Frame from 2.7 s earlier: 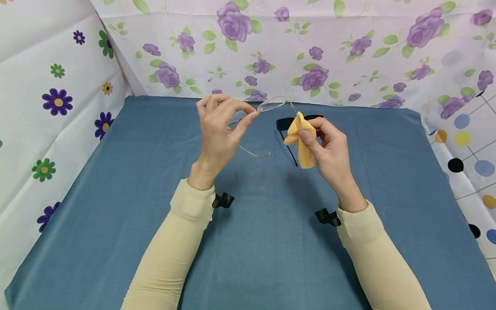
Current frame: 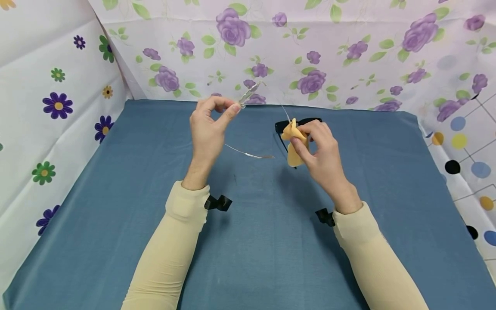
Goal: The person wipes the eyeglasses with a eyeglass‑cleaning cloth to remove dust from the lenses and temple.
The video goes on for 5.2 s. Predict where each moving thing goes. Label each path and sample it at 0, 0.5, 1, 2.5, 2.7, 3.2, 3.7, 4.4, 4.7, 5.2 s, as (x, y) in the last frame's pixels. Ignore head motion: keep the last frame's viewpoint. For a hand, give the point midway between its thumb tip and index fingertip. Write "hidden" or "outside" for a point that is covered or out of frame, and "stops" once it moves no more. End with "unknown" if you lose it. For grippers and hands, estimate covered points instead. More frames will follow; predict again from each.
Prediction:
thin metal-framed eyeglasses: (245, 102) (246, 104) (245, 103) (242, 104) (243, 104) (258, 112) (257, 111) (244, 104) (245, 103) (253, 115)
yellow cleaning cloth: (295, 141) (296, 143) (294, 143) (290, 146) (290, 146) (292, 149) (293, 148) (289, 147) (290, 147) (309, 135)
left hand: (236, 107) (236, 108) (234, 108) (233, 107) (234, 108) (250, 116) (248, 114) (235, 108) (236, 107) (246, 117)
right hand: (288, 138) (290, 137) (289, 139) (285, 142) (285, 142) (290, 138) (289, 139) (285, 143) (287, 141) (312, 123)

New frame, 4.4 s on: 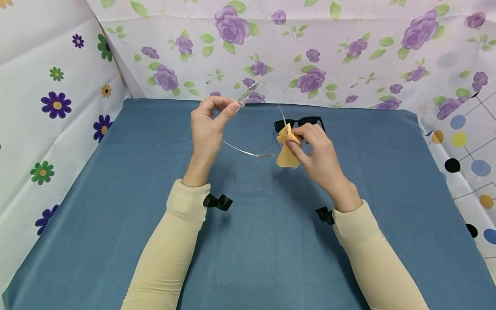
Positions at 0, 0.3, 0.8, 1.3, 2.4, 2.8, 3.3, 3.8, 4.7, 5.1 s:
thin metal-framed eyeglasses: (243, 102) (244, 102) (252, 114) (254, 113) (251, 113) (248, 113) (246, 112) (245, 112) (255, 118) (262, 123)
yellow cleaning cloth: (288, 146) (289, 145) (308, 134) (311, 132) (304, 138) (302, 140) (302, 142) (308, 139) (264, 162) (255, 160)
left hand: (234, 106) (235, 106) (245, 116) (245, 116) (243, 114) (240, 114) (239, 112) (238, 113) (249, 122) (258, 127)
right hand: (284, 142) (286, 140) (311, 122) (314, 121) (302, 130) (298, 132) (297, 134) (304, 129) (258, 156) (250, 163)

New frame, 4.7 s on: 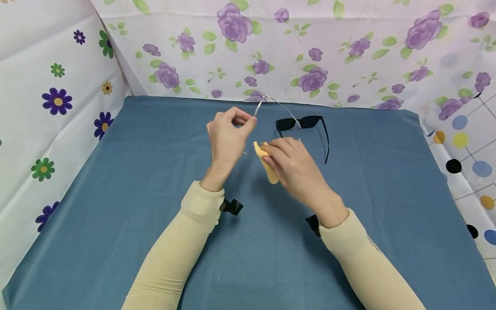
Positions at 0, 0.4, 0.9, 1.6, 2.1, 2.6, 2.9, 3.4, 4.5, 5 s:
thin metal-framed eyeglasses: (257, 117) (264, 122) (263, 121) (249, 115) (244, 112) (241, 108) (241, 109) (245, 112) (255, 113) (246, 109)
yellow cleaning cloth: (266, 161) (256, 159) (260, 157) (275, 160) (280, 158) (284, 159) (286, 160) (278, 160) (275, 158) (286, 159)
left hand: (251, 120) (260, 126) (257, 124) (243, 115) (237, 111) (235, 109) (235, 109) (239, 111) (249, 115) (239, 110)
right hand: (259, 155) (252, 161) (257, 161) (265, 157) (272, 152) (276, 151) (277, 150) (268, 157) (265, 158) (276, 153)

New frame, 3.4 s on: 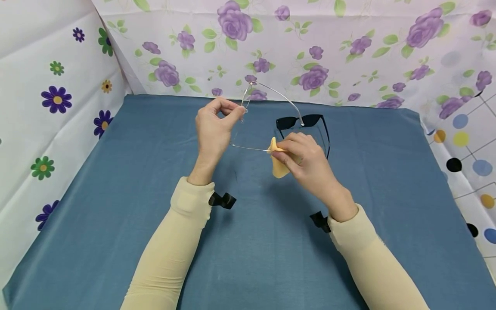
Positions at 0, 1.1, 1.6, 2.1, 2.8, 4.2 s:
yellow cleaning cloth: (278, 158) (275, 157) (287, 158) (293, 155) (283, 159) (296, 155)
left hand: (239, 110) (250, 113) (240, 109) (235, 106) stops
right hand: (268, 156) (266, 157) (277, 152) (285, 146) (275, 153) (286, 145)

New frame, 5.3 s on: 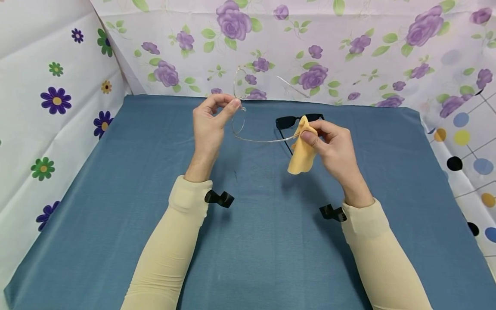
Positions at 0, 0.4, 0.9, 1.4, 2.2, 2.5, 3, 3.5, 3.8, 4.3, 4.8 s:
thin metal-framed eyeglasses: (242, 104) (243, 104) (266, 120) (285, 137) (286, 140) (284, 139) (279, 133) stops
yellow cleaning cloth: (303, 146) (306, 148) (312, 140) (302, 142) (302, 143) (305, 141) (300, 141) (297, 130) (297, 128) (292, 125) (299, 122)
left hand: (235, 103) (236, 104) (260, 119) (280, 135) (282, 140) (280, 138) (275, 131) stops
right hand: (296, 133) (297, 135) (309, 120) (296, 129) (301, 129) (304, 128) (296, 129) (294, 129) (292, 127) (287, 130) (291, 124)

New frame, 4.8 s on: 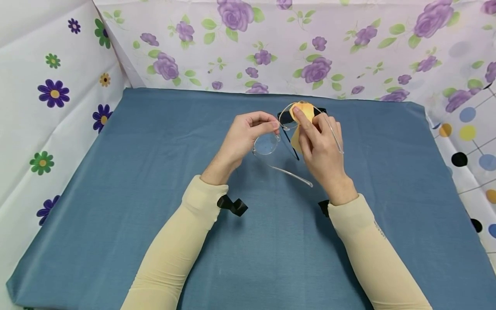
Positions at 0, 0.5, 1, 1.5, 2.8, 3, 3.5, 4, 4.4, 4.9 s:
yellow cleaning cloth: (302, 117) (296, 122) (295, 128) (297, 134) (297, 121) (297, 122) (307, 119) (306, 121) (309, 123) (297, 122)
right hand: (294, 119) (290, 126) (285, 128) (289, 128) (289, 127) (291, 128) (299, 122) (299, 119) (301, 120) (290, 127)

